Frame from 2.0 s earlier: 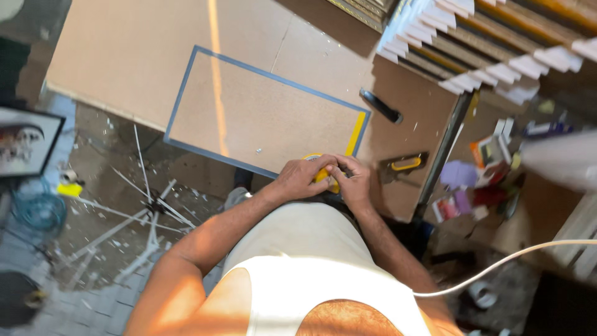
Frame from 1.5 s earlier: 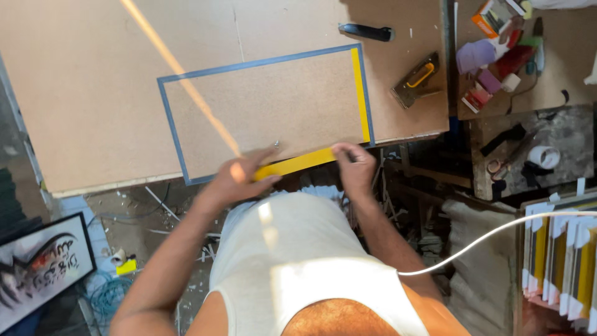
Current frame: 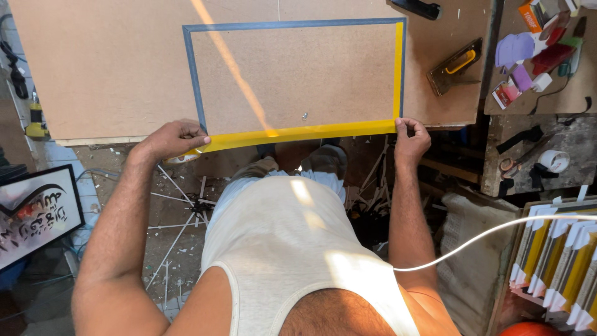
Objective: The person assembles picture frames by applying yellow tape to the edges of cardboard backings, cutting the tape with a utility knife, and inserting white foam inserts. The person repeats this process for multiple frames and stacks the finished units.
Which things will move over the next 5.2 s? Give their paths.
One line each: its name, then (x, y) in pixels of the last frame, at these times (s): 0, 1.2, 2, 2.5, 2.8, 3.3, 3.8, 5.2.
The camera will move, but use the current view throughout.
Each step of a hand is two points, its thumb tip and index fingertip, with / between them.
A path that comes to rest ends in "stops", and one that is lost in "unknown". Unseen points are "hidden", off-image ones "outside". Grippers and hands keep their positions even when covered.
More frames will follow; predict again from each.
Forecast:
roll of yellow tape: (184, 152) (187, 151) (190, 149) (194, 151) (198, 149) (194, 151) (192, 142) (202, 131)
black utility knife: (414, 7) (414, 7) outside (234, 136) (227, 152) (259, 97) (258, 80) (258, 80)
left hand: (208, 142)/(203, 145) (210, 141)/(206, 140) (213, 141)/(204, 145) (215, 140)/(211, 138) (215, 138)/(216, 134) (203, 146)/(205, 141) (210, 150)/(190, 130) (223, 146)/(219, 131)
right hand: (399, 119)/(402, 121) (365, 148)/(389, 119) outside (230, 149)/(226, 121) (218, 164)/(213, 136) (246, 109)/(252, 86) (233, 145)/(218, 131) (277, 143)/(259, 128)

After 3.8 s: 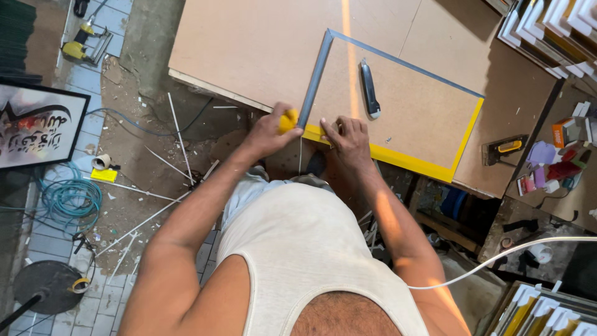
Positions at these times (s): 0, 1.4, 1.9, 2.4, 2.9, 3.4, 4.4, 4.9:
gray picture frame with cardboard backing: (392, 106) (392, 106) (390, 108) (389, 114) (380, 122) stops
roll of yellow tape: (286, 121) (306, 115) (304, 116) (312, 135) (333, 144) (292, 158) (291, 149) (293, 149)
left hand: (299, 134)/(290, 110) (312, 135)/(321, 121) (312, 134)/(318, 117) (324, 133)/(315, 120) (348, 142)/(340, 129) (306, 150)/(296, 145) (301, 137)/(298, 139) (302, 135)/(299, 139)
right hand: (323, 138)/(321, 120) (355, 151)/(352, 132) (459, 170)/(466, 159) (436, 149)/(446, 140) (345, 136)/(346, 133) (354, 63)/(359, 60) (333, 48)/(342, 20) (315, 122)/(326, 81)

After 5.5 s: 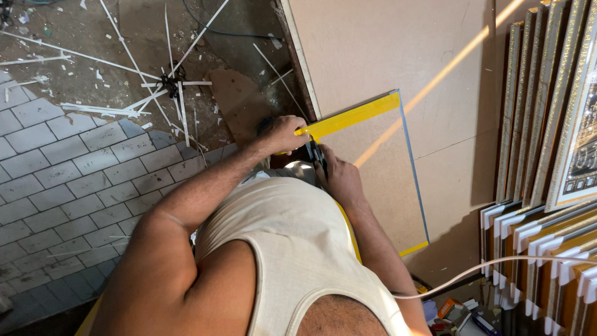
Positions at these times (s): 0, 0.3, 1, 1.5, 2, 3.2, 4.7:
roll of yellow tape: (295, 134) (295, 135) (290, 115) (296, 120) (298, 122) (401, 128) (401, 132)
black utility knife: (318, 157) (316, 155) (381, 167) stops
left hand: (308, 135)/(303, 134) (308, 135)/(305, 133) (303, 128)/(295, 108) (315, 135)/(310, 117) (309, 130)/(307, 112) (404, 141)/(405, 130) (403, 144)/(404, 134)
right hand: (316, 165)/(322, 145) (315, 164)/(321, 144) (346, 150)/(346, 138) (381, 108)/(379, 101) (299, 151)/(313, 129) (417, 247)/(415, 248) (403, 215)/(428, 239)

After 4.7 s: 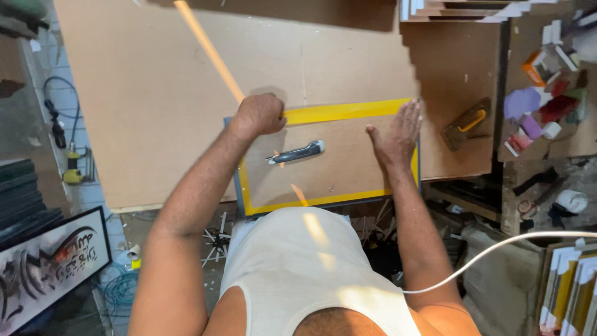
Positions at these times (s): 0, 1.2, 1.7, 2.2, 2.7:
roll of yellow tape: (271, 118) (219, 124) stops
black utility knife: (298, 153) (298, 153) (298, 153) (277, 147) (235, 148)
left hand: (283, 119)/(274, 112) (228, 127)/(229, 126) (230, 126)/(231, 120) stops
right hand: (367, 127)/(409, 102) (358, 117)/(401, 102) (208, 175)/(234, 126) (274, 155)/(282, 145) (232, 156)/(240, 146)

